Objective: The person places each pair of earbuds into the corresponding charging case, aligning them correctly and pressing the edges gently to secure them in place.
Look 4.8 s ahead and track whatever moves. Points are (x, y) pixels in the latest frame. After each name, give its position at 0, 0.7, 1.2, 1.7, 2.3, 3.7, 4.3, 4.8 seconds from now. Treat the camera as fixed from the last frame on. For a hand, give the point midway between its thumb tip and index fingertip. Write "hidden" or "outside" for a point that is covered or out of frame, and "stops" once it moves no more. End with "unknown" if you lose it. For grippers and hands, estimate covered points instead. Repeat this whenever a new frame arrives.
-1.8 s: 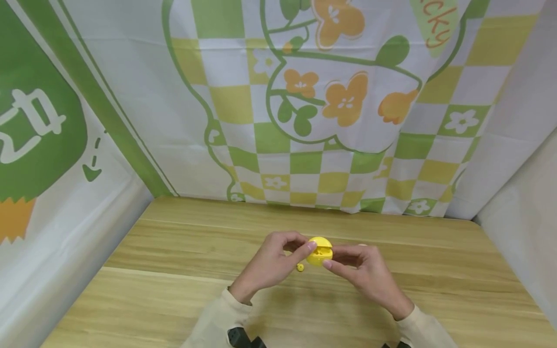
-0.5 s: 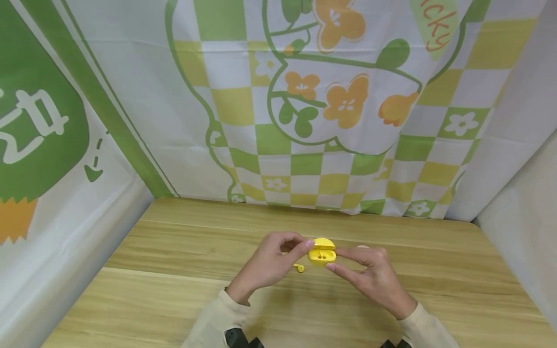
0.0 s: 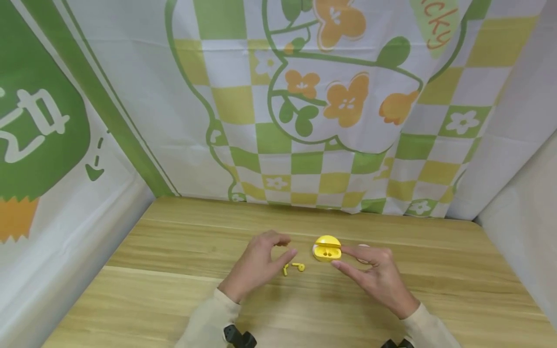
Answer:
yellow earbud: (285, 269) (285, 269) (284, 265) (285, 266) (286, 265) (308, 242) (323, 247) (323, 250)
left hand: (288, 245) (280, 262) (280, 269) (279, 268) (281, 268) (302, 245) (315, 250) (316, 254)

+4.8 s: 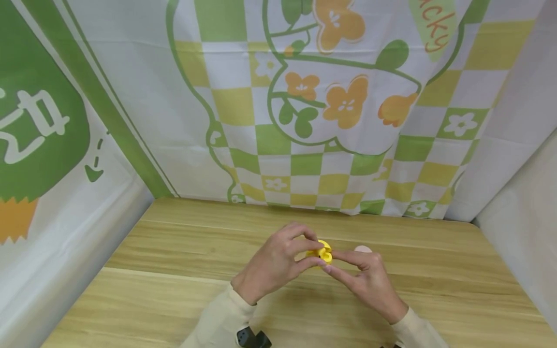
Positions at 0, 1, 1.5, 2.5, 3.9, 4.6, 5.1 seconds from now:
yellow earbud: (323, 251) (334, 254) (336, 255) (334, 256) (328, 252) stops
yellow earbud: (299, 268) (299, 268) (300, 268) (299, 256) (304, 244) (302, 240) (311, 243)
left hand: (316, 255) (293, 252) (296, 270) (295, 257) (298, 242) (298, 239) (304, 241)

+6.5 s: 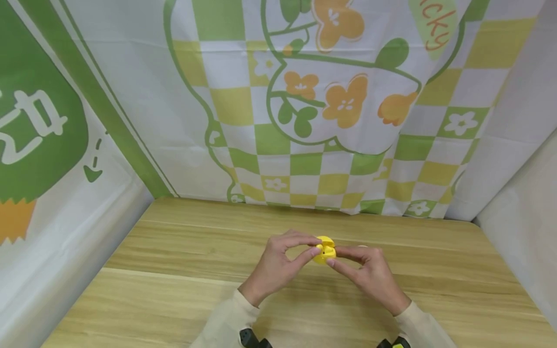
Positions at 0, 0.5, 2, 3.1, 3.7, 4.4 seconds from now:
left hand: (313, 246) (311, 246) (307, 248) (302, 235) (307, 244) (310, 251)

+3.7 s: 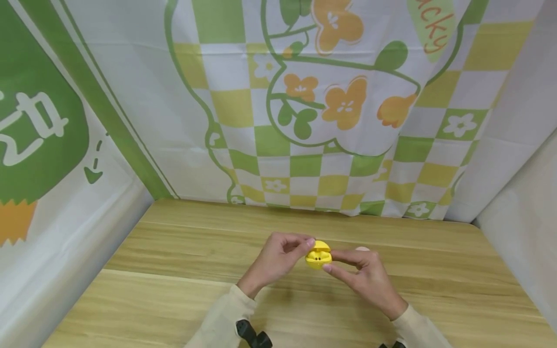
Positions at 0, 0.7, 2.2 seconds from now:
yellow earbud charging case: (319, 254) (322, 254) (352, 254)
left hand: (306, 246) (309, 252) (293, 245)
right hand: (315, 259) (318, 255) (339, 254)

